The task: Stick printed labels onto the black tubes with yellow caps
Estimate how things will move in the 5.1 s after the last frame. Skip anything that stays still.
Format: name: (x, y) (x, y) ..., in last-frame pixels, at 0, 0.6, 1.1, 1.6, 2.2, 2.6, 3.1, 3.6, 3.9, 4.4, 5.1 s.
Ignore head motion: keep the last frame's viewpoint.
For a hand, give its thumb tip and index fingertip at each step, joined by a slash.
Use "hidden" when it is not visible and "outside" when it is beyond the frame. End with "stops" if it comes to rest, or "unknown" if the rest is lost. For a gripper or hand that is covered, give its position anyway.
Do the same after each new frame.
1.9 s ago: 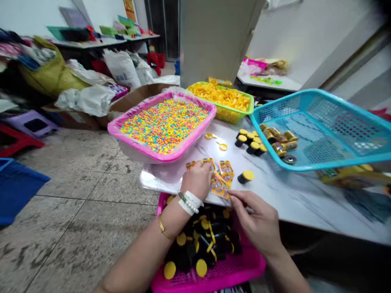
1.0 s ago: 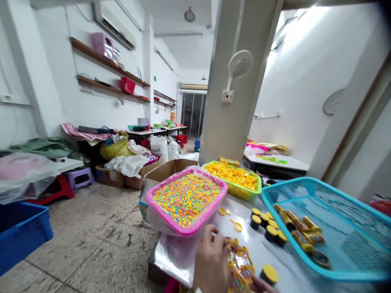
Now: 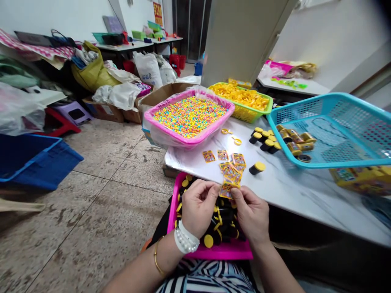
yellow printed label: (229, 190) (227, 188) (226, 194) (223, 201) (236, 188) (238, 187) (239, 190) (234, 190) (232, 192) (218, 196) (221, 201)
black tube with yellow cap: (257, 168) (257, 168) (257, 168) (257, 168) (257, 190) (259, 190) (258, 194) (251, 197) (246, 201) (221, 197) (223, 204)
left hand: (219, 187)/(222, 190) (220, 189)/(218, 185) (225, 196)/(218, 197) (229, 195)/(221, 199) (240, 184)/(230, 185) (247, 183)/(235, 184) (249, 187)/(238, 188) (240, 185)/(237, 187) (235, 192)/(229, 187) (231, 202)/(227, 194) (229, 196)/(227, 199)
right hand: (232, 191)/(231, 201) (229, 195)/(228, 202) (229, 199)/(229, 208) (246, 185)/(247, 174) (261, 193)/(255, 180) (263, 195)/(256, 184) (261, 195)/(257, 189) (248, 201)/(254, 191) (243, 209)/(252, 198) (229, 207)/(230, 189) (230, 212)/(232, 203)

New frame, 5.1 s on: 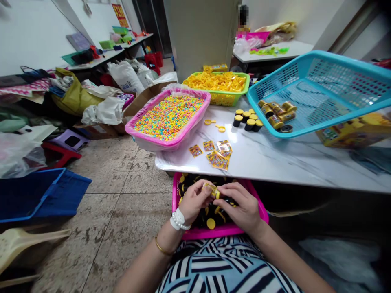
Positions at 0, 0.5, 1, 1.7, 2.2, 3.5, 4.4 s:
yellow printed label: (211, 190) (215, 196) (218, 194) (296, 111) stops
black tube with yellow cap: (213, 192) (216, 197) (219, 196) (298, 111) stops
black tube with yellow cap: (249, 125) (249, 125) (249, 125) (249, 125) (249, 132) (247, 148) (249, 147)
left hand: (213, 185)/(215, 187) (210, 186)/(214, 196) (213, 190)/(217, 197) (209, 186)/(214, 190) (200, 184)/(203, 187) (208, 183)/(211, 186) (212, 180)/(213, 183)
right hand: (217, 198)/(217, 190) (218, 201)/(216, 193) (221, 200)/(218, 193) (258, 119)/(260, 114) (249, 136)/(251, 131) (223, 176)/(224, 186) (245, 151)/(251, 137)

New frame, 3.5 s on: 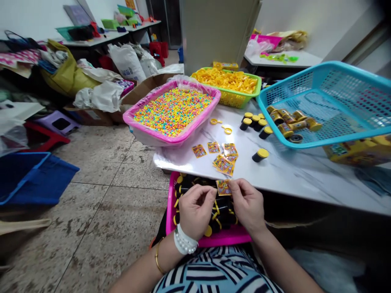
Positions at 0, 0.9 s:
right hand: (230, 183)/(229, 194) (254, 158)/(261, 144)

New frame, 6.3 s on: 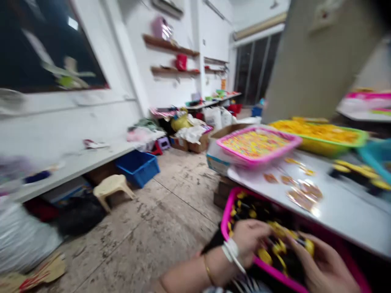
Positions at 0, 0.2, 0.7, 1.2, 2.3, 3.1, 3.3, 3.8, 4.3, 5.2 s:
yellow printed label: (280, 232) (281, 236) (288, 230) (287, 216) (282, 214) (279, 214) (281, 212) (281, 214) (280, 213) hidden
black tube with yellow cap: (292, 242) (292, 243) (296, 236) (291, 218) (283, 216) (280, 216) (281, 215) (282, 217) (281, 216) hidden
left hand: (276, 232)/(272, 236) (276, 225)/(274, 227) (292, 228)/(288, 227) (294, 215)/(292, 217) (285, 202)/(287, 217) (285, 208)/(281, 223) (281, 206)/(277, 221) (282, 208)/(280, 224) (280, 204)/(278, 220) (284, 202)/(285, 214)

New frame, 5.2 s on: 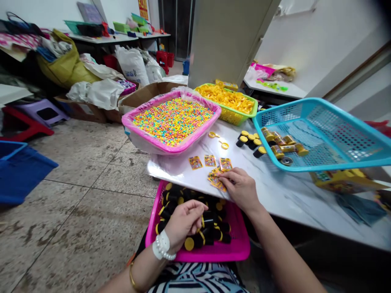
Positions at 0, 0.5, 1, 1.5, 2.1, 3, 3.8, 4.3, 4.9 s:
yellow printed label: (216, 176) (208, 202) (208, 208) (203, 207) (198, 201) (189, 207) (194, 210) (188, 212) (199, 216)
black tube with yellow cap: hidden hidden hidden hidden (185, 239) (196, 234) (204, 210) (194, 217) (201, 216)
left hand: (206, 206)/(207, 211) (208, 200)/(206, 207) (199, 207)/(202, 206) (198, 205)/(198, 206) (195, 206)/(188, 205) (191, 205)/(190, 207) (194, 205)/(195, 209) (197, 219)/(195, 215) (204, 218)/(206, 211)
right hand: (220, 178)/(218, 177) (216, 205)/(216, 194) (213, 206)/(212, 215) (208, 209)/(208, 218) (203, 205)/(201, 211) (196, 242)/(191, 232) (206, 215)/(206, 206) (200, 226)/(199, 210) (206, 225)/(208, 215)

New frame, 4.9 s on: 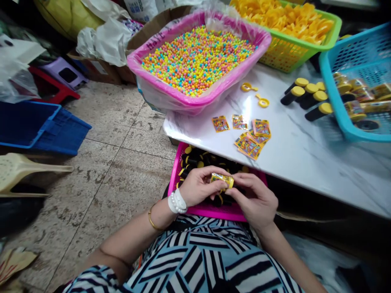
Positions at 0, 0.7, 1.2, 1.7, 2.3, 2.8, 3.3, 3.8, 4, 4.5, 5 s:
yellow printed label: (221, 180) (222, 180) (228, 193) (289, 163) outside hidden hidden hidden hidden hidden hidden
black tube with yellow cap: (224, 181) (225, 182) (229, 195) (292, 165) outside hidden hidden hidden hidden hidden hidden
yellow printed label: (261, 127) (261, 127) (261, 127) (261, 127) (260, 127) (221, 184) (218, 184) (206, 182) (196, 176) (196, 176) (202, 174)
left hand: (228, 183)/(228, 176) (229, 177)/(228, 177) (226, 179)/(229, 185) (248, 175)/(248, 176) (229, 170)/(228, 176) (215, 183)/(214, 185) (211, 185)/(211, 185) (210, 182)/(206, 185) (198, 175)/(196, 176) (196, 175)/(197, 176) (202, 169)/(198, 174)
right hand: (227, 189)/(232, 180) (228, 189)/(230, 177) (234, 197)/(234, 189) unknown

